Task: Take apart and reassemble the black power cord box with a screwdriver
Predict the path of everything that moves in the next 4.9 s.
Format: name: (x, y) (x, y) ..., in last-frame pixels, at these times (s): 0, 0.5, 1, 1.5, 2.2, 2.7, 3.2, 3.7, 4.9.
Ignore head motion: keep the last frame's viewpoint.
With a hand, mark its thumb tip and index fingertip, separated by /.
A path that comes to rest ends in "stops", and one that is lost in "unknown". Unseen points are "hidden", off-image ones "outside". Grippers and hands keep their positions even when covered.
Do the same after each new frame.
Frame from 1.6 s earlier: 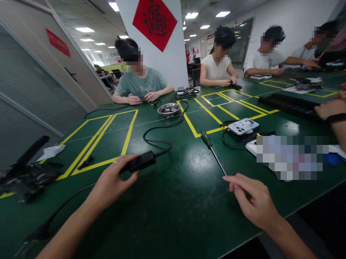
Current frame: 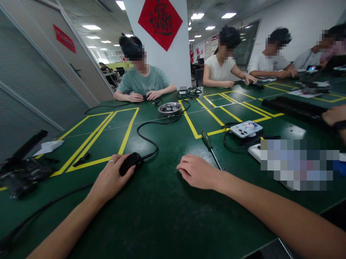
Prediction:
black plastic top cover of the cord box: (130, 161) (131, 161) (133, 161) (163, 178) (166, 178) (188, 156) (204, 144) hidden (200, 148)
black plastic bottom shell of the cord box: hidden hidden hidden (132, 169) (132, 169) (131, 168) (130, 168) (130, 165) (140, 161)
circuit board with attached black power cord: (130, 165) (130, 165) (130, 165) (130, 165) (130, 165) (130, 165) (130, 164) (115, 159) (111, 157)
left hand: (135, 166)/(132, 155) (136, 167)/(133, 153) (136, 169)/(135, 153) (157, 190)/(161, 168) (160, 192)/(164, 172) (140, 176)/(141, 160) (130, 171)/(132, 159) (122, 163)/(115, 155) (119, 161)/(111, 154)
right hand: (181, 170)/(178, 171) (181, 170)/(177, 171) (181, 171)/(177, 171) (171, 185)/(168, 167) (175, 184)/(170, 171) (190, 146)/(186, 150) (207, 136)/(201, 139) (200, 138)/(198, 138) (148, 161)/(148, 163)

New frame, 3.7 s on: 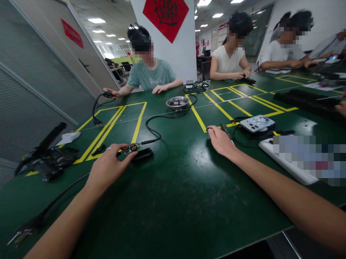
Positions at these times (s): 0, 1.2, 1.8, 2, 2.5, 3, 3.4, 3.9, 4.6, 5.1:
black plastic bottom shell of the cord box: (142, 155) (151, 152) (180, 180) (180, 186) (180, 183) (181, 183) (180, 181) (177, 182) stops
circuit board with attached black power cord: (129, 150) (125, 148) (142, 152) (149, 155) (157, 164) (163, 168) (168, 173) (176, 177) stops
left hand: (136, 153)/(128, 147) (132, 151)/(125, 145) (148, 156)/(141, 149) (153, 161)/(148, 152) (159, 171)/(156, 159) (165, 175)/(162, 163) (170, 181)/(168, 169) (174, 188)/(177, 170) (165, 181)/(168, 168) (163, 175)/(161, 176)
right hand: (210, 131)/(207, 131) (158, 153)/(159, 154) (189, 186)/(186, 181) (189, 192)/(186, 187) (189, 192)/(190, 181) (188, 196)/(189, 179) (189, 171)/(189, 166) (191, 173)/(191, 171) (216, 156)/(212, 159) (216, 153)/(213, 145)

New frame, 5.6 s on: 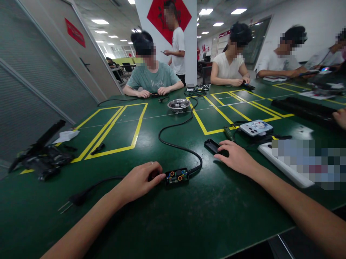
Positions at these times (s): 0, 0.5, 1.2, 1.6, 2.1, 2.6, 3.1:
black plastic top cover of the cord box: (214, 147) (216, 147) (220, 140) (204, 151) (191, 159) stops
left hand: (165, 175)/(161, 176) (164, 175)/(161, 176) (169, 186)/(169, 170) (171, 186)/(174, 170) stops
right hand: (216, 155)/(217, 152) (221, 152)/(219, 149) (226, 141)/(229, 130) (205, 151)/(202, 137) (195, 162)/(189, 146) (196, 163)/(186, 146) (193, 169)/(188, 143)

